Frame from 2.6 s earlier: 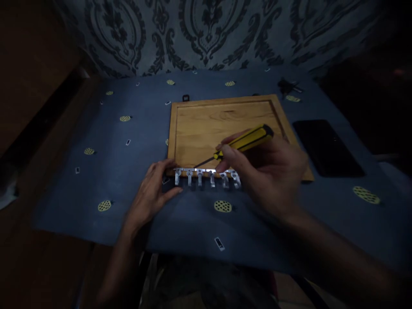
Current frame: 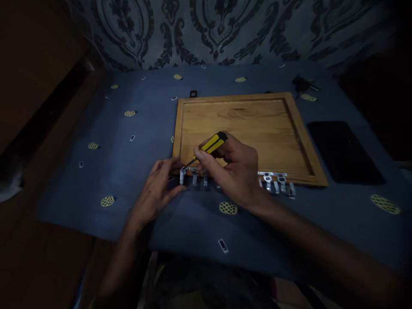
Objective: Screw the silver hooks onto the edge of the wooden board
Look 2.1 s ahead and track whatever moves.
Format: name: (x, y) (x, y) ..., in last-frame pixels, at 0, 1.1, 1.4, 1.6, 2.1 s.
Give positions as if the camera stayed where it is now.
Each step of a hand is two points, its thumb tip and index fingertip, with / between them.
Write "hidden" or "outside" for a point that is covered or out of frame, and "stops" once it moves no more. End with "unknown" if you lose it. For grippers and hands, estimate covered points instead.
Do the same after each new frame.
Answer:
yellow and black screwdriver: (206, 149) (278, 149) (406, 187) outside (370, 175)
left hand: (186, 184)/(182, 160) (184, 183)/(178, 161) (218, 194)/(213, 166) (225, 200)/(226, 170) (247, 204)/(259, 182)
right hand: (193, 150)/(205, 156) (273, 139)/(277, 142) outside/(396, 178) outside/(411, 185) (393, 173)/(371, 168)

